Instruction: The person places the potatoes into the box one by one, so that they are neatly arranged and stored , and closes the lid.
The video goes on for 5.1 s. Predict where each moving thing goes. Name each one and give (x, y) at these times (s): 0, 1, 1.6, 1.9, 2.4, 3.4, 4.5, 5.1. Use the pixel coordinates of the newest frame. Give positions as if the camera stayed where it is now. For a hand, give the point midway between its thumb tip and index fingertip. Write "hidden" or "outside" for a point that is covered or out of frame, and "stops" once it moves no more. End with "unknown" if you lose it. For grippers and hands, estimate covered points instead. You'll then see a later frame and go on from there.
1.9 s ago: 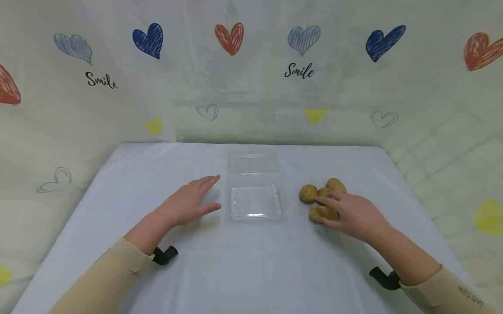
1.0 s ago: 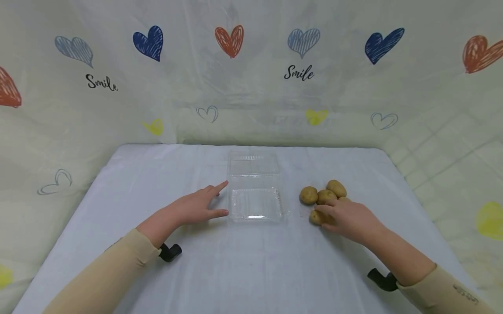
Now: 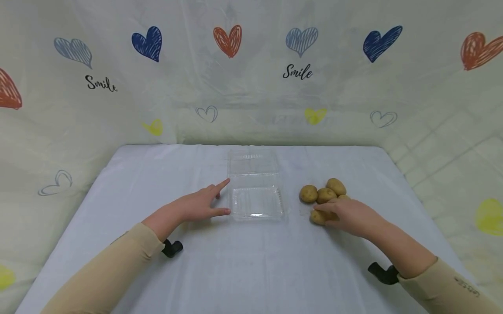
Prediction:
long oval potato: (321, 216) (320, 212) (309, 196) (300, 191) (275, 191) (251, 207) (246, 208) (246, 208)
right hand: (328, 219) (327, 214) (315, 196) (304, 193) (280, 192) (253, 208) (250, 209) (252, 203)

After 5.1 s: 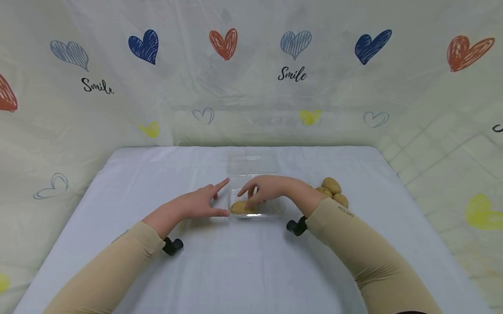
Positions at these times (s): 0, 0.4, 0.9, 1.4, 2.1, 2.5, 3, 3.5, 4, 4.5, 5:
small round potato: (305, 193) (305, 193) (305, 193) (305, 193) (304, 192) (302, 192) (303, 193) (296, 183) (280, 182) (255, 187) (242, 191)
right hand: (249, 203) (255, 193) (274, 186) (302, 186) (310, 191) (308, 195) (307, 194) (300, 186) (284, 184) (259, 190) (246, 195)

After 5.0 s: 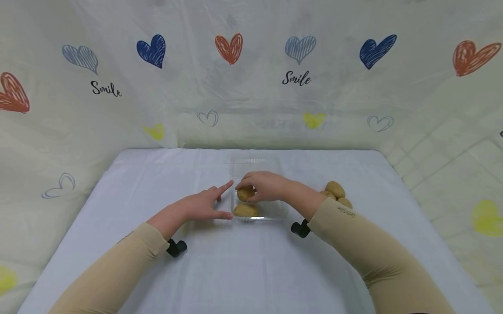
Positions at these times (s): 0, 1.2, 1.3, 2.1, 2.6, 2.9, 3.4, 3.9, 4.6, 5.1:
right hand: (249, 197) (251, 195) (252, 196) (250, 199) (248, 198) (248, 198) (251, 195) (261, 187) (298, 184) (326, 192)

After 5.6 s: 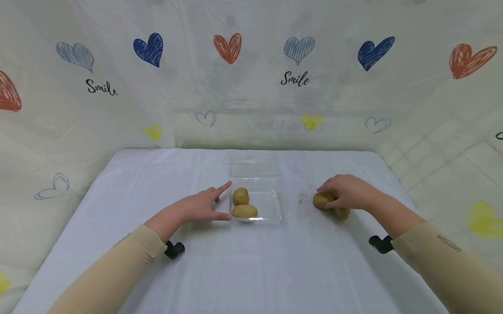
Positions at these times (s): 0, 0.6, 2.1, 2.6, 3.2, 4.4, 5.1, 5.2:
plump brown potato: (323, 200) (324, 201) (319, 186) (308, 182) (281, 183) (258, 197) stops
right hand: (329, 201) (329, 203) (324, 189) (313, 184) (287, 185) (263, 199) stops

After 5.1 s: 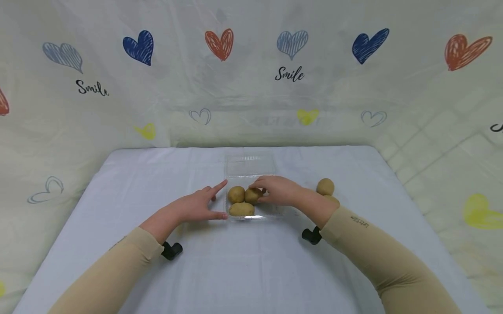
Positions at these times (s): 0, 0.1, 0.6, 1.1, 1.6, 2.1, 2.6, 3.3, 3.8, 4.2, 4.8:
oval tan potato: (325, 187) (325, 187) (325, 187) (325, 187) (325, 187) (325, 187) (325, 188) (323, 187) (313, 190) (304, 199) (306, 198)
right hand: (261, 196) (261, 196) (268, 188) (285, 180) (319, 182) (336, 184) (330, 185) (325, 185) (316, 189) (307, 200) (310, 197)

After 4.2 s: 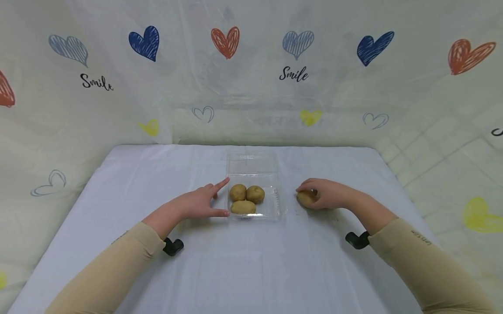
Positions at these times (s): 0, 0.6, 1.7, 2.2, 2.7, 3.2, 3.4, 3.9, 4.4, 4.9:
oval tan potato: (307, 198) (308, 198) (308, 196) (307, 192) (298, 188) (276, 196) (272, 200) (268, 207) stops
right hand: (309, 199) (312, 197) (312, 197) (312, 193) (302, 189) (281, 199) (278, 203) (275, 210) (275, 210) (275, 201)

